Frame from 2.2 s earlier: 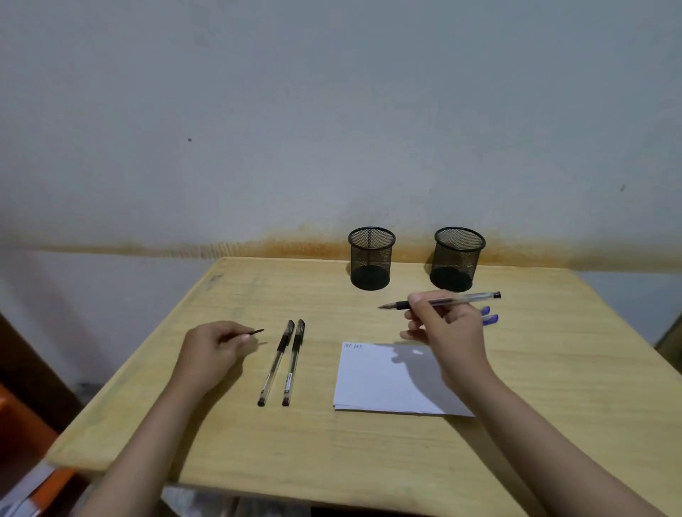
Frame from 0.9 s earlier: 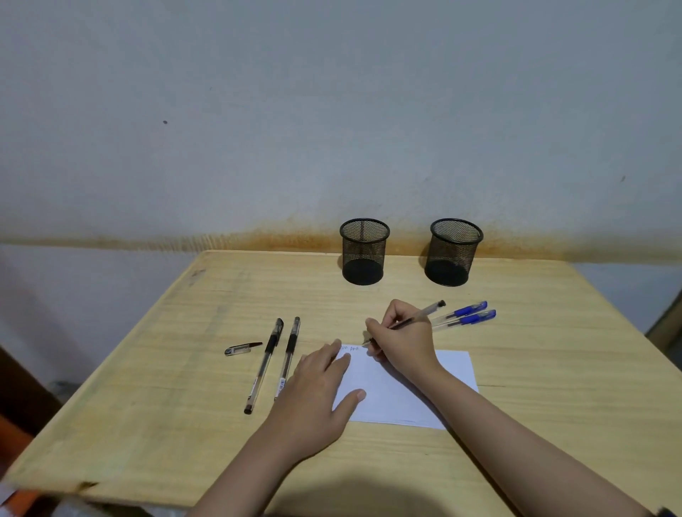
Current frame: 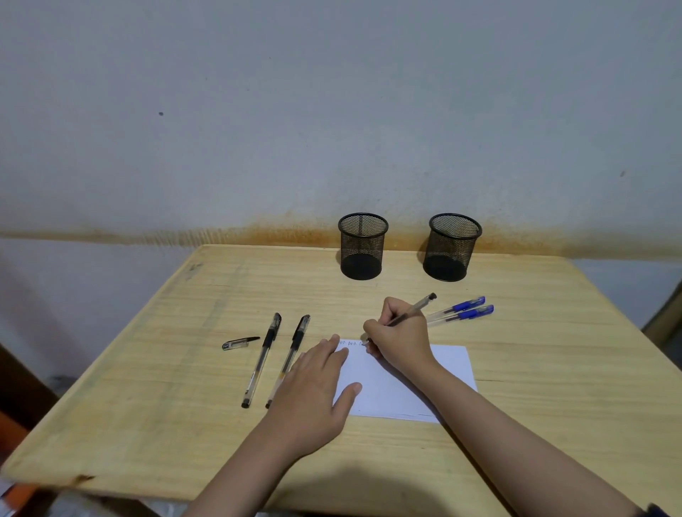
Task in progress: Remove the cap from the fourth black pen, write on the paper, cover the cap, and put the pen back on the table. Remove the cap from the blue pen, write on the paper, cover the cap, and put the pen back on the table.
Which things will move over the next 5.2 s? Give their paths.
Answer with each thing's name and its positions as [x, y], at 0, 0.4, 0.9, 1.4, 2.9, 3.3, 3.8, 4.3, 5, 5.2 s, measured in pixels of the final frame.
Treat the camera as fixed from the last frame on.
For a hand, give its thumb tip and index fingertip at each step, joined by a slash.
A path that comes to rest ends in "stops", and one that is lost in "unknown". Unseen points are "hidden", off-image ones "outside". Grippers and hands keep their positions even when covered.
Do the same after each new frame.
black gel pen: [401, 318] [401, 317] [403, 317] [406, 317] [397, 340] [377, 375] [324, 378] [304, 367] [310, 363] [310, 363]
black pen cap: [240, 342] [240, 342] [240, 342] [240, 342] [338, 335] [339, 340] [327, 332] [314, 329] [321, 324] [321, 324]
blue gel pen: [456, 317] [456, 317] [456, 317] [456, 317] [456, 317] [456, 317] [456, 317] [456, 317] [456, 317] [437, 331]
left hand: [356, 381]/[348, 343] [356, 379]/[348, 341] [357, 380]/[348, 343] [358, 377]/[349, 341] [326, 340]/[342, 326] [327, 340]/[346, 329] [266, 345]/[258, 310] [247, 359]/[239, 325] stops
right hand: [371, 323]/[380, 328] [372, 324]/[383, 328] [376, 322]/[387, 327] [368, 316]/[379, 323] [365, 341]/[366, 340] [365, 366]/[357, 358] [321, 357]/[328, 337] [303, 347]/[314, 328] [420, 303]/[422, 296] [450, 321]/[445, 317]

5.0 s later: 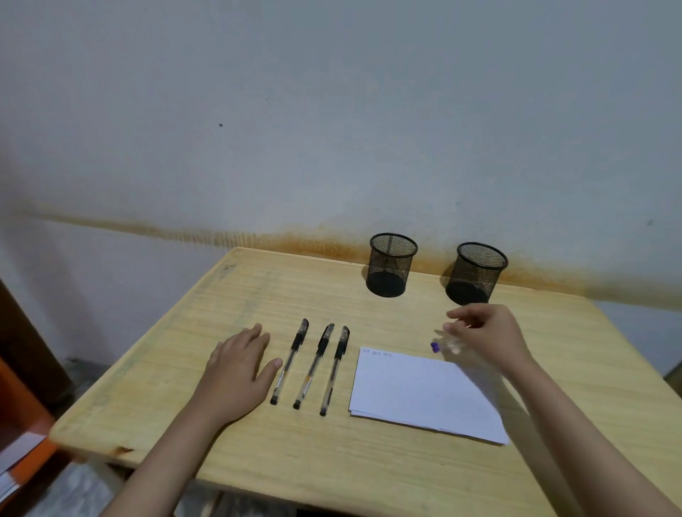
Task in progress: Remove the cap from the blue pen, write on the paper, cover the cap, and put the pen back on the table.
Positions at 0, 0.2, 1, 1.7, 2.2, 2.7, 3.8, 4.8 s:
blue gel pen: [441, 349] [474, 345] [449, 308] [466, 328] [505, 318] [499, 337] [441, 344] [439, 344]
blue pen cap: hidden hidden [441, 357] [425, 349] [387, 333] [397, 334] stops
left hand: [280, 354]/[269, 327] [281, 355]/[270, 329] [404, 365]/[398, 328] [432, 356]/[439, 350] [385, 334]/[391, 338] [398, 318]/[390, 307] [408, 402]/[391, 359] [407, 403]/[391, 357]
right hand: [446, 325]/[447, 318] [472, 347]/[467, 342] [443, 311]/[449, 290] [442, 325]/[440, 336] [479, 310]/[477, 322] [475, 328]/[471, 341] [411, 338]/[425, 348] [410, 344]/[422, 349]

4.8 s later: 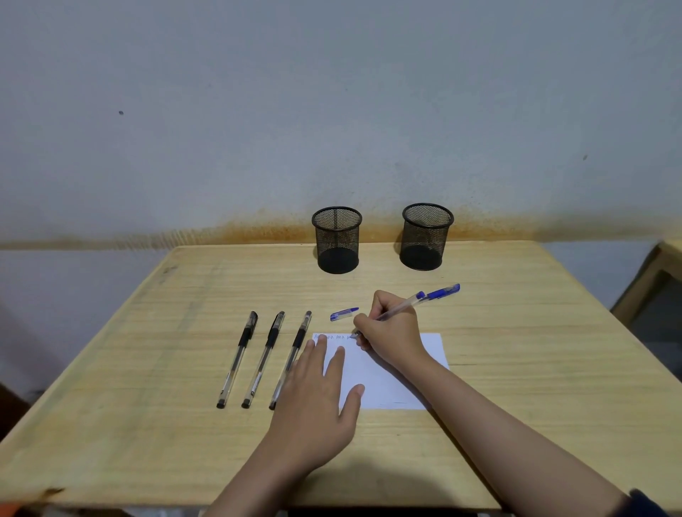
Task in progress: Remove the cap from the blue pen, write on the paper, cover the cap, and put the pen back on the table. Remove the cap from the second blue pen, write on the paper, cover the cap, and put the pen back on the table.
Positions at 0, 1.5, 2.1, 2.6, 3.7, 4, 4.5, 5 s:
blue gel pen: [389, 313] [410, 289] [415, 288] [409, 288] [466, 367] stops
blue pen cap: [344, 313] [348, 311] [352, 303] [363, 290] [438, 330] [444, 333] stops
blue gel pen: [427, 296] [427, 296] [427, 296] [427, 296] [427, 296] [427, 296] [431, 300] [430, 265]
left hand: [358, 380]/[341, 335] [346, 301]/[346, 298] [351, 300]/[354, 297] [360, 287]/[371, 281] [408, 384]/[409, 360] stops
right hand: [361, 318]/[372, 322] [388, 280]/[385, 285] [395, 279]/[392, 286] [390, 279]/[389, 287] [460, 355]/[460, 362] [456, 356]/[463, 367] [445, 294]/[435, 282] [440, 281]/[430, 267]

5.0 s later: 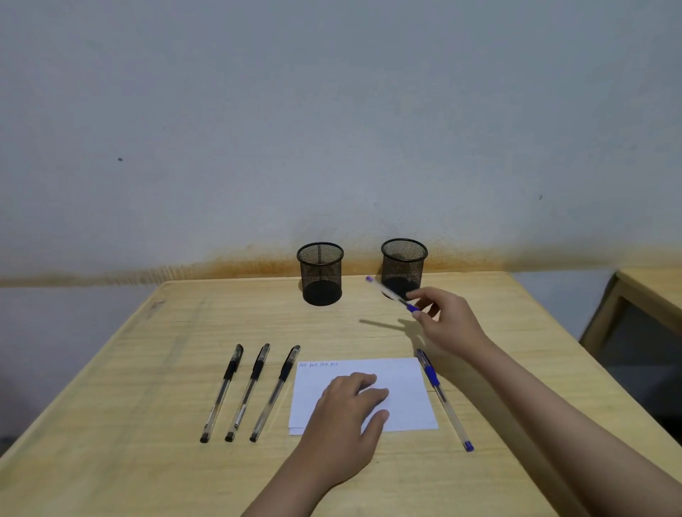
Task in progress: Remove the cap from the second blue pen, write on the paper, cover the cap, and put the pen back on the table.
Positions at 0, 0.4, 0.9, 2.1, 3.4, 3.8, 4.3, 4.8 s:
blue gel pen: [397, 297] [426, 332] [400, 340] [393, 328] [376, 336] [377, 336] [379, 335] [389, 334]
blue pen cap: [420, 313] [391, 359] [372, 370] [205, 391] [194, 398] stops
left hand: [386, 408]/[391, 385] [392, 395]/[368, 345] [373, 374]/[382, 365] [232, 383]/[224, 362] [354, 407]/[347, 367] stops
right hand: [417, 311]/[407, 298] [402, 332]/[403, 341] [381, 334]/[379, 357] [366, 330]/[369, 339] [347, 346]/[357, 349] [350, 345]/[360, 349] [354, 346]/[364, 350] [355, 329]/[362, 336]

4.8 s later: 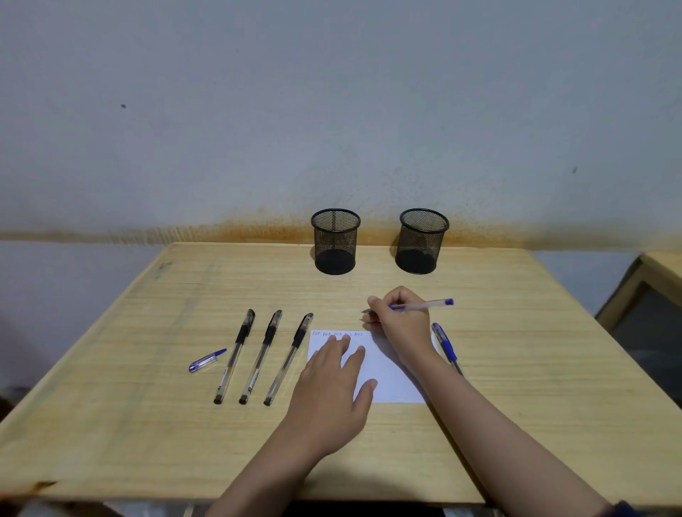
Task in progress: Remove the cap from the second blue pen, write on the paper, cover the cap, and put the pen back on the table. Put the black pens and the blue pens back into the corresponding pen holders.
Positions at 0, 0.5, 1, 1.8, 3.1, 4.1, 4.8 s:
black gel pen: [289, 358] [289, 358] [289, 358] [289, 358] [290, 356] [292, 283] [342, 183]
black pen cap: [306, 322] [306, 322] [306, 322] [306, 322] [305, 322] [322, 242] [344, 149]
pair of black gel pens: [247, 356] [247, 356] [247, 356] [247, 356] [255, 359] [281, 299] [340, 178]
blue gel pen: [453, 359] [453, 359] [453, 359] [453, 359] [466, 367] [479, 274] [436, 204]
blue pen cap: [439, 333] [439, 333] [439, 333] [439, 333] [447, 332] [481, 226] [452, 175]
blue gel pen: [408, 306] [382, 321] [353, 341] [372, 349] [461, 373] [479, 273] [435, 196]
blue pen cap: [207, 360] [227, 352] [249, 343] [321, 340] [441, 334] [474, 224] [449, 167]
left hand: [371, 375]/[361, 339] [219, 352]/[220, 332] [245, 352]/[254, 338] [307, 342]/[326, 334] [294, 352]/[245, 325] [299, 284]/[304, 282] [345, 186]/[340, 171]
right hand: [371, 299]/[378, 307] [347, 316]/[348, 307] [332, 340]/[332, 340] [350, 352]/[350, 346] [450, 346]/[463, 338] [466, 249]/[462, 246] [427, 185]/[440, 182]

